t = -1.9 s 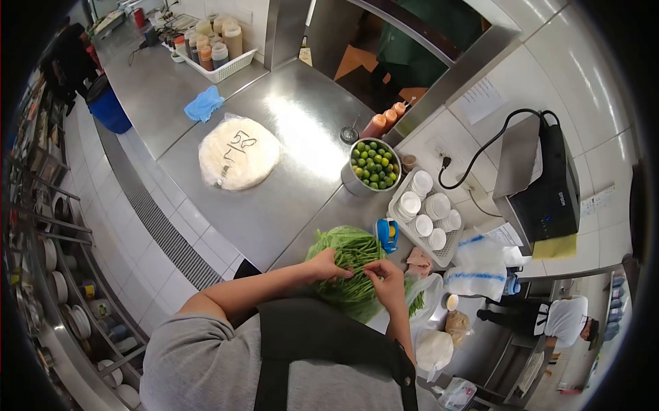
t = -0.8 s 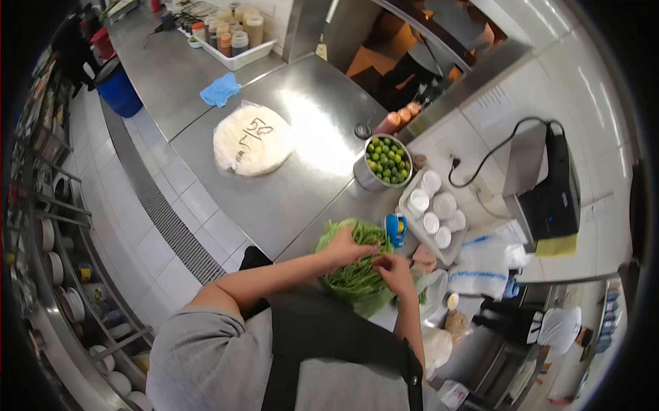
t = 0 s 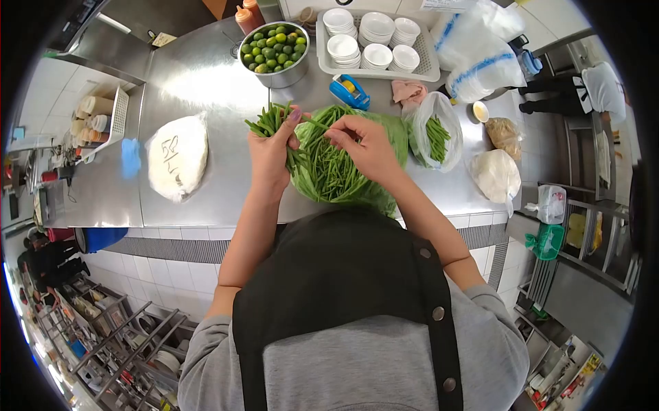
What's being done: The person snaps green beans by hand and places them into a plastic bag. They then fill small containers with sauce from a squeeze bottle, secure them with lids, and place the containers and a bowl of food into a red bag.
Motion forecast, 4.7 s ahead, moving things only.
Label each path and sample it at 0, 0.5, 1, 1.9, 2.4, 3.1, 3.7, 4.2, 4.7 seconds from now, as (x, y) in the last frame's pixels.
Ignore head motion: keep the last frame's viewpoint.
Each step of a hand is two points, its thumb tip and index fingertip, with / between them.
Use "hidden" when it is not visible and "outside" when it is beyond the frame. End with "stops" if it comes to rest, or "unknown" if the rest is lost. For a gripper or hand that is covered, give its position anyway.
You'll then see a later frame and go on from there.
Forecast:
bunch of green beans: (274, 125) (280, 151) (277, 150) (306, 145) (285, 125) (287, 155) (309, 141) (260, 127) (287, 136)
left hand: (298, 113)/(297, 109) (284, 135)/(291, 131) (295, 139)/(293, 137) (346, 149)/(339, 143) (312, 113)/(309, 110) (304, 143)/(300, 147) (350, 132)/(346, 125) (283, 113)/(278, 109) (320, 132)/(312, 130)
right hand: (331, 135)/(332, 136) (352, 127)/(350, 122) (342, 130)/(343, 124) (360, 112)/(367, 112) (342, 144)/(342, 150) (336, 138)/(338, 136) (355, 123)/(358, 122) (347, 151)/(354, 144) (337, 149)/(341, 147)

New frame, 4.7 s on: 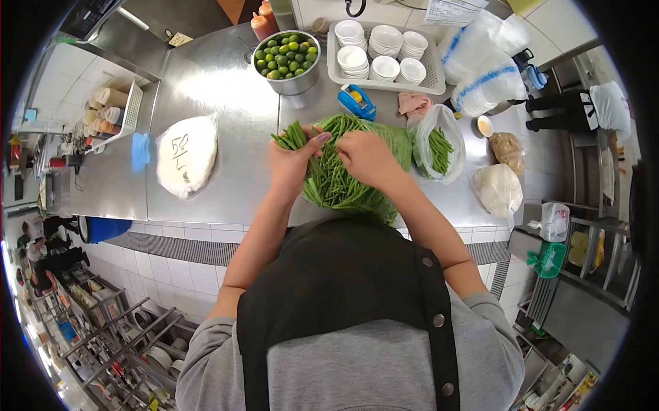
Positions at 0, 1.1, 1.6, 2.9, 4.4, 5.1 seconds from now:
bunch of green beans: (293, 140) (306, 139) (309, 137) (276, 159) (279, 131) (286, 143)
left hand: (325, 137)/(318, 135) (332, 142)/(329, 134) (331, 134)/(332, 131) (280, 136)/(282, 141) (304, 124)/(302, 122) (304, 135)/(302, 139)
right hand: (341, 155)/(345, 153) (334, 127)/(334, 118) (347, 117)/(351, 116) (340, 146)/(347, 144) (325, 153)/(330, 155) (337, 138)/(339, 135)

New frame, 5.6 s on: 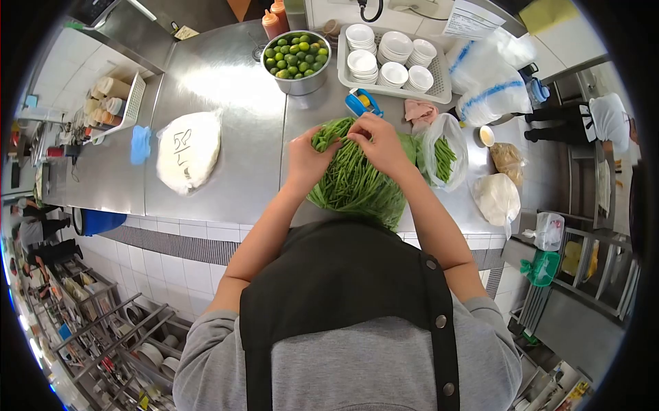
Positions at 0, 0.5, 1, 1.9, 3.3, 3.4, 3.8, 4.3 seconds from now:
bunch of green beans: (325, 139) (295, 128) (290, 130) (295, 152) (302, 134) (296, 129) (279, 130) (290, 143)
left hand: (338, 140)/(333, 133) (312, 120)/(307, 113) (311, 123)/(309, 115) (302, 138)/(306, 136) (332, 138)/(327, 130) (324, 131)/(319, 123) (300, 120)/(295, 114) (290, 124)/(297, 119)
right hand: (352, 137)/(354, 135) (350, 168)/(351, 173) (345, 157)/(346, 157) (348, 136)/(350, 133) (352, 174)/(350, 159) (345, 192)/(343, 173) (333, 158)/(332, 154) (367, 147)/(357, 145)

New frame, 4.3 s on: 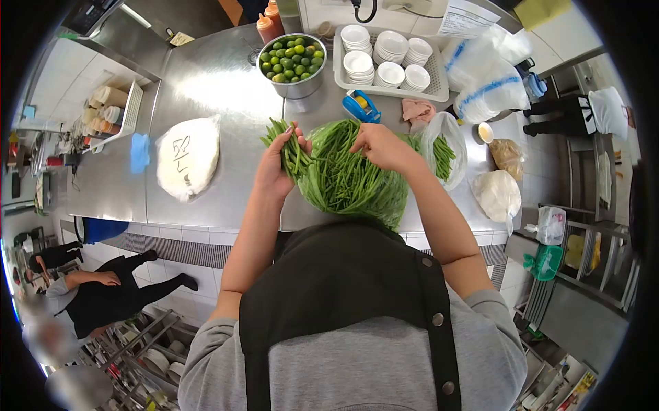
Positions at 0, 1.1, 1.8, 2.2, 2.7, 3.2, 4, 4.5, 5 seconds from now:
bunch of green beans: (288, 147) (318, 148) (292, 138) (293, 148) (306, 160) (312, 138) (321, 138) (282, 132) (279, 137)
left hand: (288, 128)/(294, 123) (347, 162)/(341, 150) (314, 136)/(312, 125) (307, 140)/(306, 132) (316, 153)/(320, 146) (339, 142)/(332, 139) (346, 139)/(342, 135) (292, 122)/(292, 119) (297, 127)/(296, 122)
right hand: (366, 149)/(355, 147) (361, 152)/(358, 142) (340, 165)/(346, 159) (341, 207)/(343, 204) (362, 129)/(359, 129) (354, 128)/(354, 127) (355, 132)/(355, 130) (355, 169)/(355, 169) (331, 162)/(333, 163)

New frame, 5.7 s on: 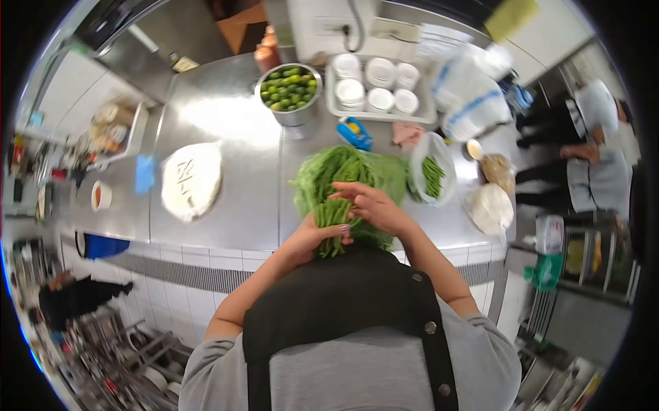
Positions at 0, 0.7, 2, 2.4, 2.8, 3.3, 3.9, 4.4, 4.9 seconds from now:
bunch of green beans: (332, 221) (392, 194) (438, 164) (419, 168) hidden hidden hidden hidden hidden
small clear plastic bag: hidden hidden hidden hidden hidden (519, 72) (226, 215) (130, 276) (105, 296)
left hand: (347, 225)/(349, 216) (391, 217)/(389, 156) (421, 185)/(418, 160) (411, 189)/(413, 163) (323, 208)/(324, 196) (300, 221)/(300, 213) (227, 221)/(233, 218) (140, 281)/(127, 272) (111, 283)/(108, 284)
right hand: (353, 199)/(338, 181) (402, 175)/(391, 178) (429, 162)/(433, 154) (419, 160)/(425, 147) (491, 90)/(499, 91) (556, 56)/(558, 57) (232, 260)/(219, 243) (127, 267)/(129, 263) (107, 286)/(108, 287)

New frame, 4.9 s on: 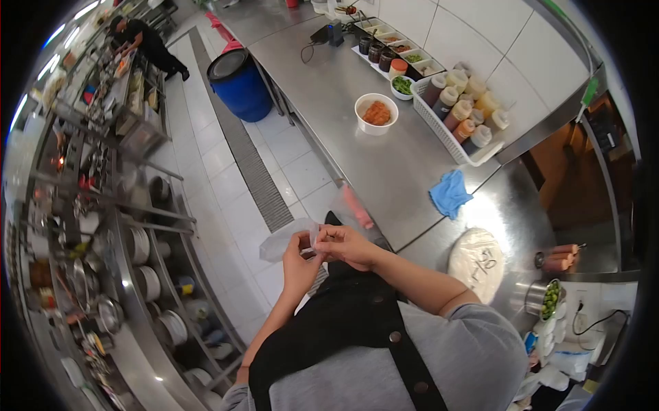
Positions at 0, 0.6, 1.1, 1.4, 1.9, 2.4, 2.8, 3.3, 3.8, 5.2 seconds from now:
small clear plastic bag: (288, 241) (265, 82) (295, 2) outside outside (315, 3) (317, 6) outside (336, 72) (415, 96)
small clear sauce cup: hidden hidden hidden hidden hidden outside outside outside (359, 56) (412, 72)
large squeeze bottle of tan sauce: (495, 123) (495, 123) (495, 123) (495, 123) (495, 123) (495, 123) (495, 123) (495, 123) (495, 123) (493, 103)
left hand: (328, 250)/(309, 233) (271, 70)/(269, 66) (322, 2)/outside (331, 7)/outside (327, 2)/outside (333, 1)/outside (332, 0)/outside outside (358, 48)/(363, 62) (429, 88)/(441, 83)
right hand: (320, 247)/(320, 248) (304, 113)/(305, 111) (320, 74)/(325, 74) (321, 69)/(327, 70) (317, 60)/(325, 61) (317, 59)/(324, 60) (320, 57)/(327, 57) (326, 53)/(337, 51) (385, 62)/(390, 62) (490, 113)/(505, 83)

